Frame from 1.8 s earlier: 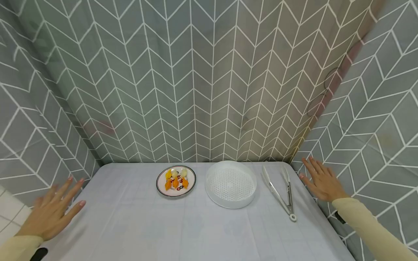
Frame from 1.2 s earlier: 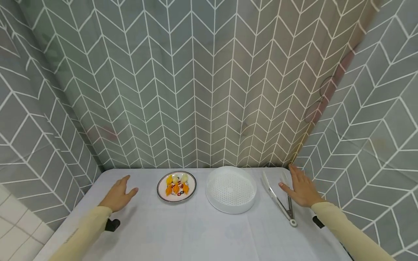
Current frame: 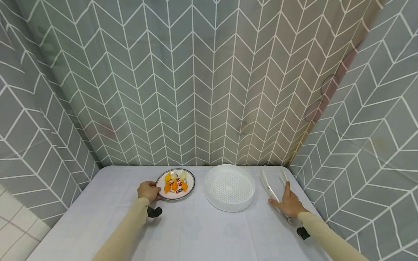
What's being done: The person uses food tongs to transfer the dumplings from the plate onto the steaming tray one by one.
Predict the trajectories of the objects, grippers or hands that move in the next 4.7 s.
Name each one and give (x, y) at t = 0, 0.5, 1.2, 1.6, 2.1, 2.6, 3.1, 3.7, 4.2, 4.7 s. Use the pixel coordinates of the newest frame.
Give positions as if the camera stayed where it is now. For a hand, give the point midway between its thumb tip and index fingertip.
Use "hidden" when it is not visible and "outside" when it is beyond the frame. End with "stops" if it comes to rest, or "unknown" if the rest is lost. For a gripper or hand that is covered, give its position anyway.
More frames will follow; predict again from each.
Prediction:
metal food tongs with white tips: (279, 194) (278, 192) (271, 176) (236, 174) (206, 191) (198, 198) (195, 194) (200, 185) (217, 171) (230, 175)
orange dumpling: (184, 186) (184, 186) (184, 186) (184, 186) (184, 186) (184, 186) (185, 184) (189, 178) (206, 163) (218, 169)
right hand: (280, 192) (283, 192) (272, 179) (239, 176) (206, 194) (198, 203) (195, 201) (201, 192) (220, 178) (232, 182)

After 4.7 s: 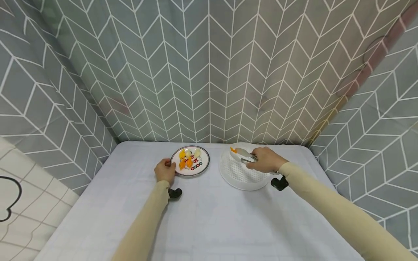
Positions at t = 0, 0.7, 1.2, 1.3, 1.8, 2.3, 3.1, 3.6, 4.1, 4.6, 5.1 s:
metal food tongs with white tips: (248, 158) (246, 165) (246, 167) (245, 167) (242, 157) (219, 151) (206, 160) (205, 160) (204, 160) (209, 154) (245, 139)
orange dumpling: (233, 150) (233, 158) stops
pale white dumpling: (197, 153) (197, 153) (197, 153) (197, 153) (197, 153) (197, 153) (197, 153) (198, 153) (198, 153) (204, 148) (238, 132)
right hand: (248, 164) (247, 170) (247, 175) (247, 175) (244, 165) (219, 154) (204, 166) (205, 168) (204, 167) (211, 162) (246, 147)

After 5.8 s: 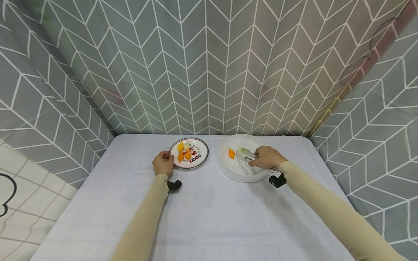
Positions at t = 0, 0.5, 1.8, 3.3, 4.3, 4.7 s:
metal food tongs with white tips: (251, 157) (250, 157) (221, 144) (200, 162) (248, 136) (267, 150)
orange dumpling: (188, 155) (188, 155) (188, 155) (190, 153) (238, 126) (257, 142)
right hand: (251, 162) (252, 163) (219, 146) (200, 171) (248, 144) (268, 156)

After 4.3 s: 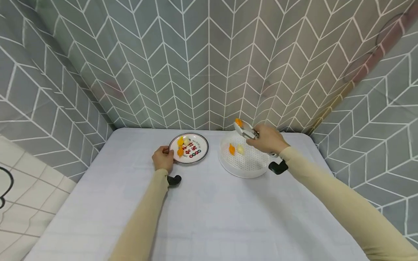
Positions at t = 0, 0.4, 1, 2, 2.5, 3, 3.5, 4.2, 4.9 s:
metal food tongs with white tips: (250, 133) (269, 147) (260, 154) (263, 150) (237, 145) (202, 158) (192, 162) (193, 163) (220, 146)
orange dumpling: (239, 123) (258, 139) (250, 147) (248, 150) stops
orange dumpling: (180, 152) (180, 152) (180, 152) (180, 152) (180, 152) (180, 152) (180, 152) (182, 152) (207, 135)
right hand: (250, 141) (269, 153) (261, 160) (263, 157) (236, 149) (200, 163) (191, 169) (192, 170) (220, 156)

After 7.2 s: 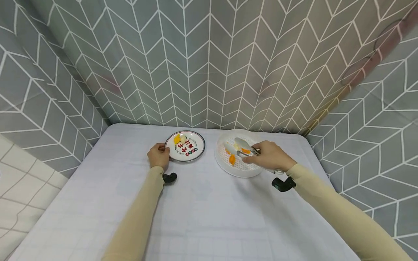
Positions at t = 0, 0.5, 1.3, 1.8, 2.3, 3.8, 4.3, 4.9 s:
metal food tongs with white tips: (248, 152) (215, 149) (196, 150) (193, 150) (192, 148) (253, 154) (261, 163) (257, 164)
pale white dumpling: (183, 138) (183, 138) (183, 138) (183, 138) (183, 139) (238, 143) (242, 155) (239, 157)
right hand: (246, 155) (213, 154) (195, 155) (192, 156) (191, 156) (252, 158) (260, 170) (258, 171)

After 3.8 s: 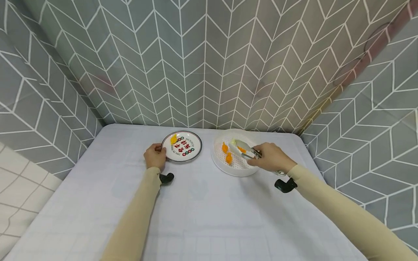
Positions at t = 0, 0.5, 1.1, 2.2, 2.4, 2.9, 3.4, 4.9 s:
metal food tongs with white tips: (250, 153) (257, 162) (253, 163) (207, 140) (193, 144) (183, 149) (182, 147) (269, 158)
pale white dumpling: (234, 143) (239, 154) (236, 157) stops
yellow dumpling: (174, 139) (174, 139) (174, 139) (174, 139) (174, 139) (174, 139) (174, 138) (255, 148)
right hand: (249, 158) (257, 169) (254, 170) (204, 147) (191, 151) (181, 156) (181, 155) (269, 164)

